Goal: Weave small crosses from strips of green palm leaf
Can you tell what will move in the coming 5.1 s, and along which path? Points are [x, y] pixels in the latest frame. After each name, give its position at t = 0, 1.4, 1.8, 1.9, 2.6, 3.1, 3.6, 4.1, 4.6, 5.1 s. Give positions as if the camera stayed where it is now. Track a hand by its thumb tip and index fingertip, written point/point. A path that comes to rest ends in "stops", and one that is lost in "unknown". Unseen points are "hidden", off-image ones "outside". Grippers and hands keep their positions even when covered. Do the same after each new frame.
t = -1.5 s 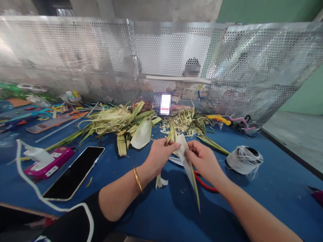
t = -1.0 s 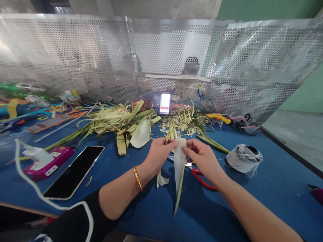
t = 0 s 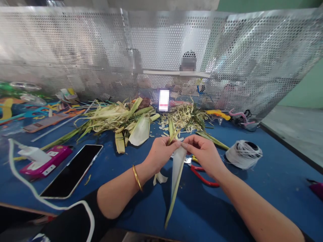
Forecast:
wide pale leaf with green tip: [177, 171] [175, 170] [174, 173] [172, 172] [170, 167] [173, 163] [172, 162] [173, 160] [175, 155] [180, 152]
left hand: [183, 143]/[179, 149] [180, 141]/[176, 148] [180, 140]/[175, 148] [180, 141]/[175, 148] [179, 136]/[174, 148] [181, 142]/[178, 149] [179, 141]/[177, 147] [179, 136]/[173, 147] [181, 143]/[178, 150] [182, 143]/[179, 149]
right hand: [181, 145]/[183, 146] [179, 146]/[183, 148] [182, 145]/[183, 149] [182, 145]/[183, 149] [183, 142]/[184, 145] [182, 143]/[184, 146] [181, 144]/[182, 147] [186, 143]/[186, 145] [190, 142]/[190, 142] [184, 142]/[185, 147]

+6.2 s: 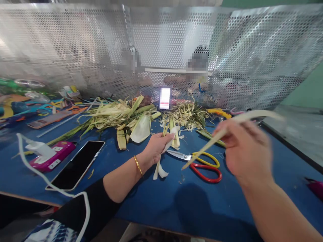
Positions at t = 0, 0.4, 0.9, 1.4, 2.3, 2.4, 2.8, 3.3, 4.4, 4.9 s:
bunch of narrow leaf strips: [163, 157] [163, 157] [162, 160] [157, 151] [157, 155] [157, 155] [158, 149] [153, 141] [129, 101] [171, 149]
wide pale leaf with green tip: [226, 129] [186, 144] [207, 142] [204, 138] stops
curled yellow-green leaf: [175, 135] [175, 135] [175, 135] [175, 135] [167, 126] [167, 126] [170, 125] [176, 125] stops
right hand: [227, 129]/[215, 135] [190, 135]/[189, 138] [206, 135]/[207, 127] [181, 145]/[177, 139] [179, 143]/[176, 139] [178, 143]/[175, 139] [181, 139]/[183, 141] [186, 136]/[188, 137] [182, 140]/[181, 138] [181, 143]/[185, 142]

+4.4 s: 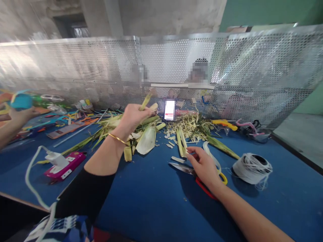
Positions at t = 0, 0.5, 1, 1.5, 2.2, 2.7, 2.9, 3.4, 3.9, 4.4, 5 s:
bunch of narrow leaf strips: [138, 116] [176, 163] [170, 160] [172, 165] [174, 161] [172, 157] [172, 157] [173, 161] [173, 158] [172, 158] [171, 161]
pale leaf with thin wavy tip: hidden [188, 156] [193, 167] [192, 172] [195, 165] [191, 158] [190, 157] [191, 155] [192, 160] [193, 159] [207, 159]
left hand: [153, 113]/[151, 116] [194, 146]/[189, 149] [188, 147]/[181, 149] [192, 146]/[183, 152] [196, 152]/[187, 157] [187, 149]/[186, 154] [186, 150]/[185, 154] [192, 146]/[185, 152] [188, 149]/[187, 152] [190, 149]/[185, 154] [183, 148]/[179, 154]
right hand: [187, 154]/[186, 151] [186, 157]/[189, 156] [188, 153]/[189, 158] [190, 152]/[192, 158] [193, 150]/[193, 150] [188, 155]/[191, 155] [189, 154]/[191, 157] [192, 153]/[195, 157] [189, 153]/[191, 153] [190, 151]/[192, 157] [196, 151]/[202, 156]

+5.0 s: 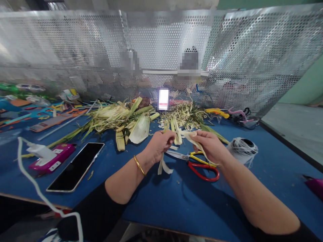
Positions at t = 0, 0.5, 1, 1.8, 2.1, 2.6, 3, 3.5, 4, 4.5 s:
bunch of narrow leaf strips: [163, 148] [152, 139] [160, 141] [167, 141] [156, 137] [144, 133] [141, 132] [153, 128] [149, 127] [173, 140]
pale leaf with thin wavy tip: [198, 144] [195, 135] [179, 158] [179, 162] [172, 153] [160, 132] [156, 130] [169, 140] [188, 133] [193, 132]
left hand: [175, 135]/[171, 140] [159, 117]/[157, 127] [179, 132]/[178, 136] [183, 136]/[180, 143] [170, 126]/[167, 132] [155, 119]/[154, 124] [154, 116]/[152, 122] [164, 121]/[164, 125] [158, 118]/[164, 123] [179, 142]/[181, 149]
right hand: [188, 137]/[193, 141] [192, 134]/[199, 140] [177, 143]/[179, 141] [184, 138]/[185, 141] [187, 144]/[189, 150] unknown

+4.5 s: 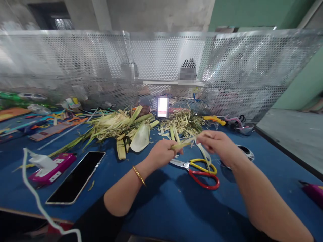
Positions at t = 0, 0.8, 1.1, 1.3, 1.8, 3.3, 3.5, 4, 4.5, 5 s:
bunch of narrow leaf strips: [174, 148] [170, 161] [170, 164] [166, 160] [173, 164] [165, 151] [165, 151] [165, 155] [163, 154] [162, 154]
pale leaf with thin wavy tip: [193, 140] [192, 143] [198, 139] [205, 137] [181, 162] hidden hidden hidden hidden hidden
left hand: [180, 149]/[181, 157] [189, 150]/[187, 161] [186, 148]/[186, 156] [178, 143]/[184, 148] [184, 150]/[189, 156] [160, 128]/[158, 131] [160, 127]/[157, 131] [165, 126]/[164, 135] [159, 130]/[158, 134] [159, 129]/[157, 134]
right hand: [197, 136]/[200, 142] [200, 129]/[199, 132] [219, 122]/[220, 124] [215, 125]/[216, 127] [181, 145]/[184, 149] [167, 165]/[172, 167] [166, 167]/[173, 169] [165, 154]/[162, 166] [163, 164]/[162, 169] [162, 168]/[160, 169]

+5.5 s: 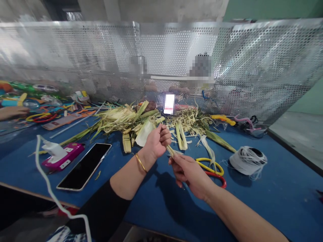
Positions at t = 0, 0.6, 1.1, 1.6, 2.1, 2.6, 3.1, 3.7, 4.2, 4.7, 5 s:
bunch of narrow leaf strips: [169, 148] [165, 145] [186, 135] [176, 140] [177, 138] [167, 146] [186, 145] [185, 141] [163, 146] [162, 125] [165, 137]
wide pale leaf with green tip: [209, 149] [209, 149] [209, 149] [209, 149] [209, 149] [209, 149] hidden hidden [207, 144] [164, 148] [163, 150]
left hand: [162, 123]/[162, 129] [149, 119]/[149, 129] [150, 118]/[155, 121] [176, 134]/[178, 137] [180, 133]/[181, 139] [170, 129]/[170, 132] [188, 147]/[187, 157] [187, 142]/[185, 151] [178, 129]/[178, 136] [167, 122]/[167, 131] [173, 130]/[174, 138]
right hand: [171, 153]/[170, 163] [170, 155]/[175, 166] [186, 143]/[187, 153] [178, 148]/[179, 161] [178, 144]/[179, 155] [174, 158]/[177, 169] [188, 141]/[190, 145] [201, 134]/[199, 136] [212, 150]/[210, 151] [167, 140]/[165, 141] [197, 143]/[195, 145]

